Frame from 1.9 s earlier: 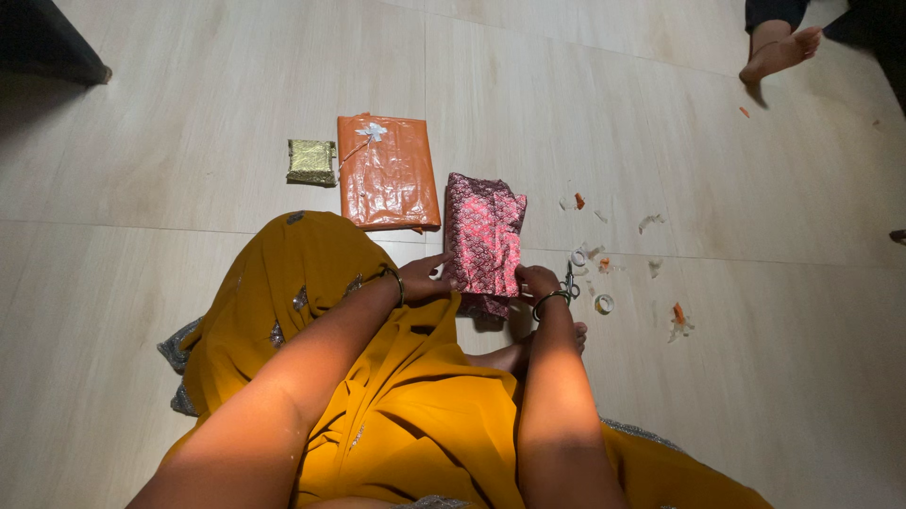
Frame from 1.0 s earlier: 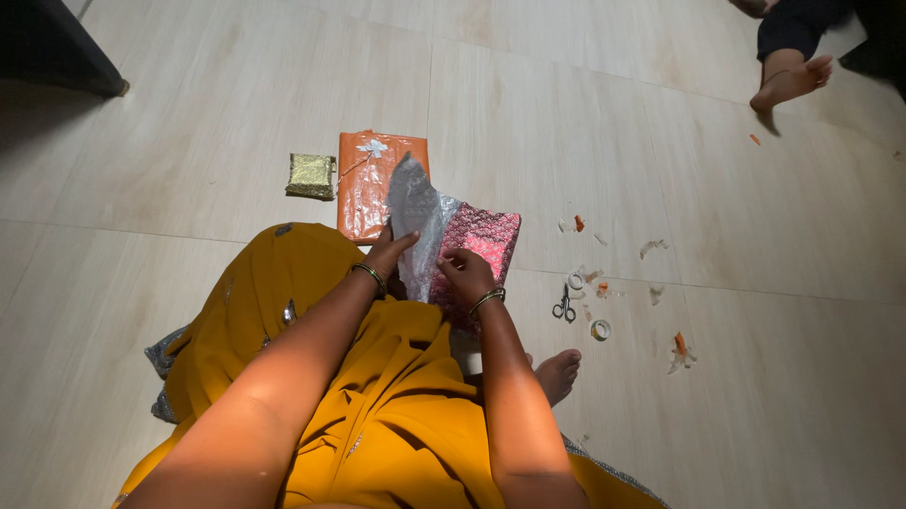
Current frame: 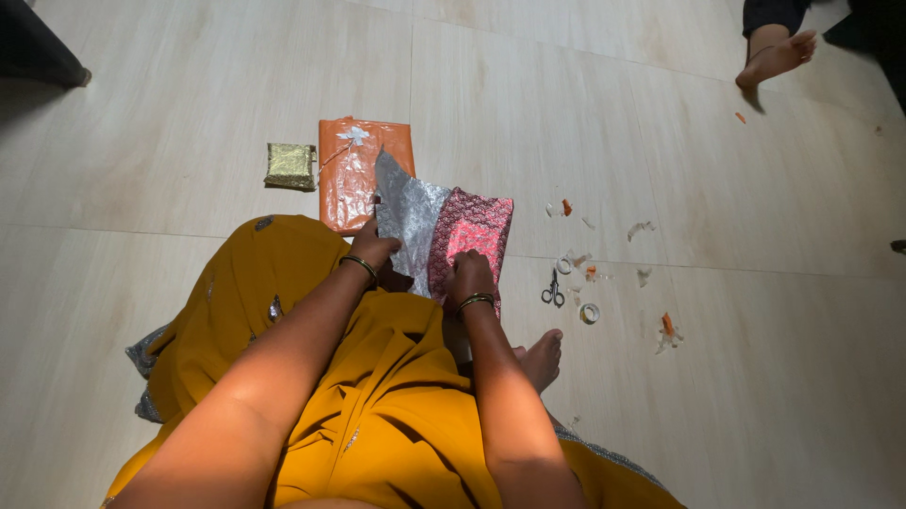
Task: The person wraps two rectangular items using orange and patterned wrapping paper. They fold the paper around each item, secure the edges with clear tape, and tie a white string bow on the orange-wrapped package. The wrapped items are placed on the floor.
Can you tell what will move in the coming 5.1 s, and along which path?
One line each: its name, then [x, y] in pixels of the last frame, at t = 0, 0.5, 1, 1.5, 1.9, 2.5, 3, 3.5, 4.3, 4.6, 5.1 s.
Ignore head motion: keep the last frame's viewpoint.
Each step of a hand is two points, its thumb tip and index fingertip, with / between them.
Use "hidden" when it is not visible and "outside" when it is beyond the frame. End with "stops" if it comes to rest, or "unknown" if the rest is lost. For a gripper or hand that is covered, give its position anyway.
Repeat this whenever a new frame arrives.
pink patterned foil wrapping paper: [446, 238] [450, 242] [460, 251] [510, 267] [510, 254] [515, 256] [522, 259] [535, 260] [513, 244] [510, 252] [524, 257]
small red and white box: hidden hidden [473, 253] [473, 253] [471, 250] [480, 246] [492, 243] [498, 246] hidden hidden hidden
left hand: [398, 243]/[395, 226] [407, 255]/[406, 230] [404, 252]/[407, 227] [421, 269]/[430, 243] [420, 254]/[424, 233] [420, 244]/[424, 221] [422, 241]/[426, 221] [475, 247]/[478, 228] [524, 290]/[535, 270] [528, 290]/[526, 277] [504, 273]/[511, 244]
right hand: [453, 269]/[456, 267] [451, 272]/[451, 270] [542, 265]/[544, 261] [562, 258]/[570, 257] [465, 270]/[508, 245] [451, 267]/[498, 237] [463, 263]/[510, 241] [472, 267]/[511, 242] [553, 243]/[539, 257] [536, 257]/[537, 258] [534, 267]/[537, 268]

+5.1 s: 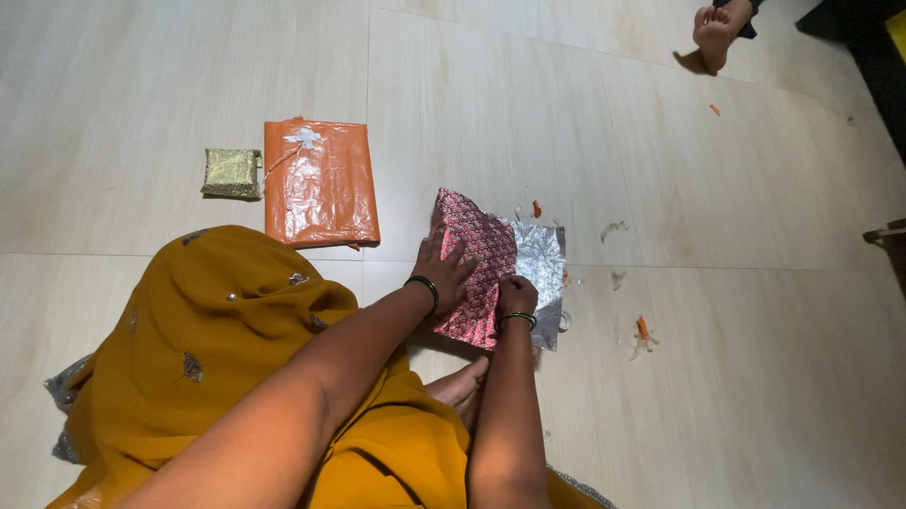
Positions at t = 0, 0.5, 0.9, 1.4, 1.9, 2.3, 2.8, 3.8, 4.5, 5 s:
pink patterned foil wrapping paper: [490, 269] [486, 274] [469, 283] [465, 282] [468, 282] [471, 278] [469, 270] [437, 253] [426, 263] [414, 251]
left hand: [467, 289]/[475, 257] [457, 289]/[463, 258] [438, 296]/[441, 270] [448, 295]/[453, 263] [447, 296]/[454, 264] [449, 296]/[456, 264] [461, 311]/[470, 283] [416, 221]/[430, 220] [409, 239]/[399, 232] [393, 239]/[386, 244]
right hand: [502, 277]/[505, 278] [473, 261]/[476, 253] [449, 272]/[444, 265] [536, 301]/[567, 299] [532, 314]/[552, 308] [539, 304]/[543, 306] [535, 289]/[541, 291] [422, 274]/[426, 264] [442, 254]/[462, 233] [396, 271]/[410, 238]

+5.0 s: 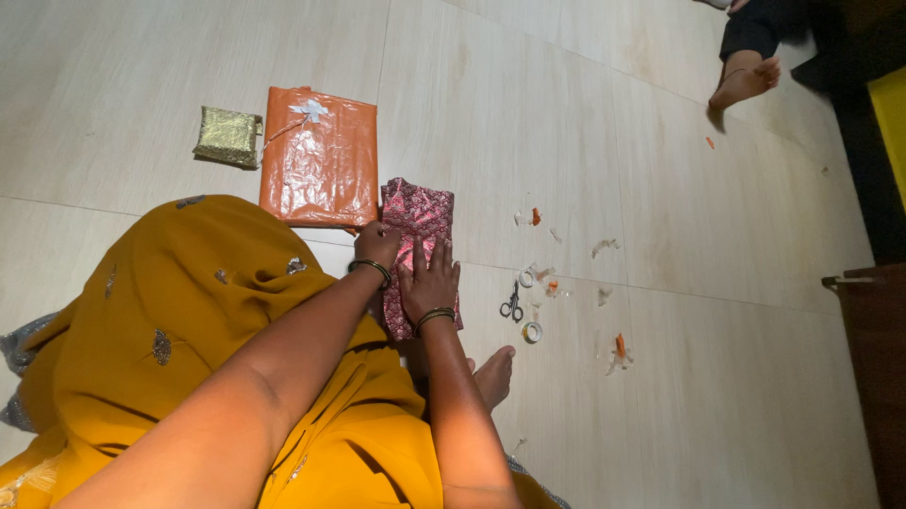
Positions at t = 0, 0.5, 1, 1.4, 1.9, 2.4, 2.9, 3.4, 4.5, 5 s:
pink patterned foil wrapping paper: [418, 247] [424, 259] [438, 253] [444, 246] [463, 254] [460, 242] [450, 249] [452, 248] stops
left hand: [396, 231]/[387, 236] [426, 228]/[433, 228] [437, 274]/[444, 245] [430, 256]/[434, 231] [383, 212]/[377, 186] [389, 270]/[385, 248] [380, 274]/[373, 265] [388, 251]/[377, 244] [399, 254]/[406, 235] [413, 258]/[413, 239]
right hand: [400, 266]/[418, 235] [479, 236]/[479, 227] [474, 247]/[491, 229] [466, 255]/[465, 259] [402, 282]/[431, 249] [468, 277]/[477, 264] [498, 301]/[500, 302] [496, 306]/[501, 297] [501, 298]/[519, 291] [446, 268]/[457, 252]

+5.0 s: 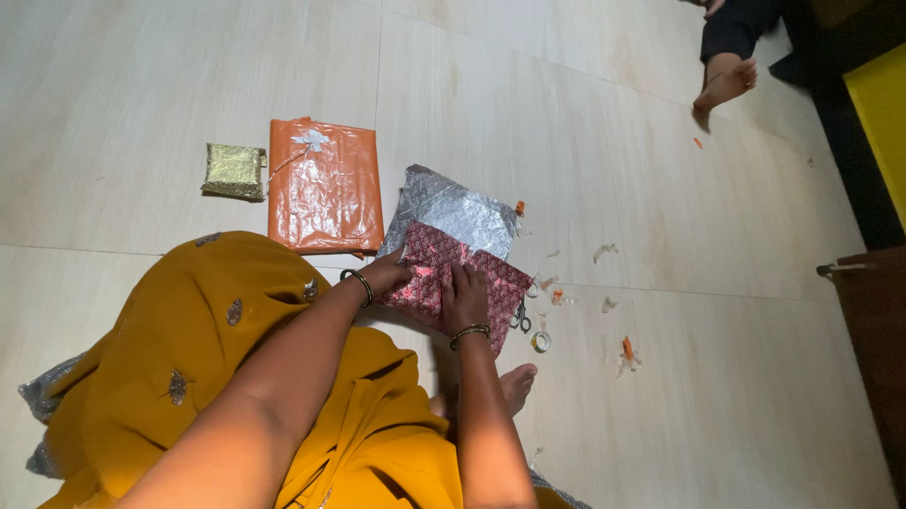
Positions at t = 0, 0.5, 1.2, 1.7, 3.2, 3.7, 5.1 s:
left hand: [413, 272]/[412, 253] [407, 262]/[402, 272] [400, 260]/[391, 271] [391, 259]/[380, 266] [424, 299]/[416, 280] [425, 301]/[417, 281] [449, 319]/[456, 289]
right hand: [446, 280]/[456, 264] [436, 281]/[448, 258] [412, 294]/[423, 264] [413, 292]/[424, 265] [446, 291]/[465, 288] [440, 284]/[454, 298] [452, 290]/[460, 299]

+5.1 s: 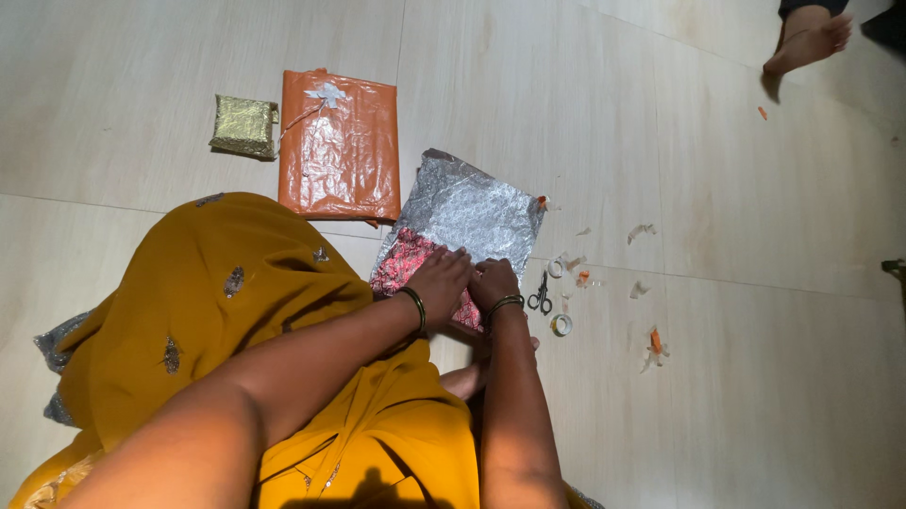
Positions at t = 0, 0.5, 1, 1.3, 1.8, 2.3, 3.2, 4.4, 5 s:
pink patterned foil wrapping paper: [457, 240] [459, 246] [456, 246] [453, 248] [455, 245] [455, 248] [447, 244] [440, 254] [428, 275]
left hand: [461, 295]/[470, 264] [466, 318]/[483, 265] [468, 320]/[480, 263] [465, 321]/[482, 260] [460, 305]/[448, 268] [447, 272]/[420, 251] [453, 317]/[455, 265] [451, 311]/[453, 265] [460, 306]/[458, 281]
right hand: [466, 265]/[473, 274] [464, 271]/[464, 270] [476, 270]/[475, 276] [478, 272]/[480, 278] [463, 256]/[463, 278] [460, 257]/[462, 277] [457, 254]/[456, 269] [490, 206]/[490, 203] [471, 300]/[472, 293]

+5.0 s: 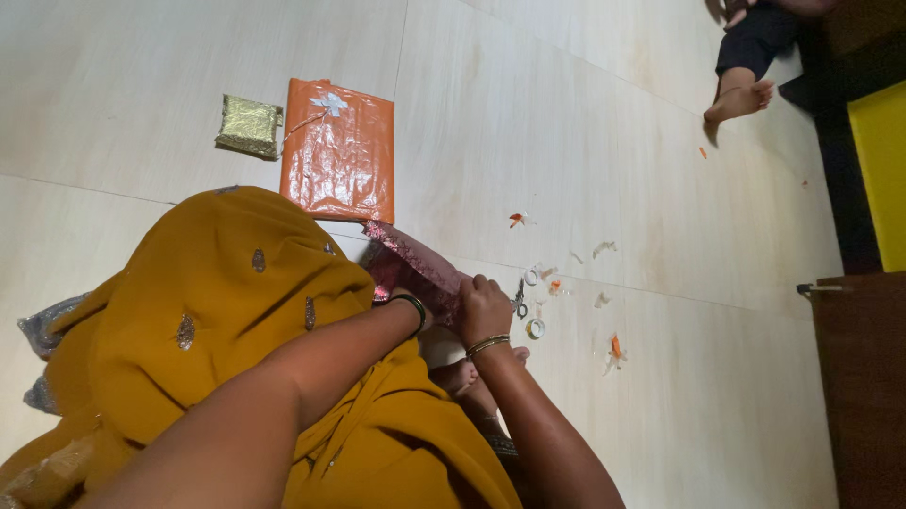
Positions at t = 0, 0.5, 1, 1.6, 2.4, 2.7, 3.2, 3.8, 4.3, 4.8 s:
pink patterned foil wrapping paper: [422, 276] [435, 282] [436, 283] [438, 292] [441, 274] [440, 271] [439, 271] [438, 271] [442, 272] [443, 276]
left hand: [450, 308]/[448, 283] [437, 316]/[435, 298] [415, 336]/[418, 319] [405, 340]/[402, 329] [401, 266]/[390, 282] [387, 269]/[377, 273] [390, 271]/[375, 265] [394, 256]/[381, 228] [432, 288]/[449, 252] [428, 288]/[447, 253]
right hand: [464, 301]/[466, 294] [448, 325]/[447, 308] [447, 331]/[447, 305] [452, 337]/[452, 321] [451, 311]/[453, 296] [450, 314]/[454, 297] [449, 320]/[452, 301] [451, 317]/[451, 304] [447, 321]/[452, 310] [455, 304]/[486, 267]

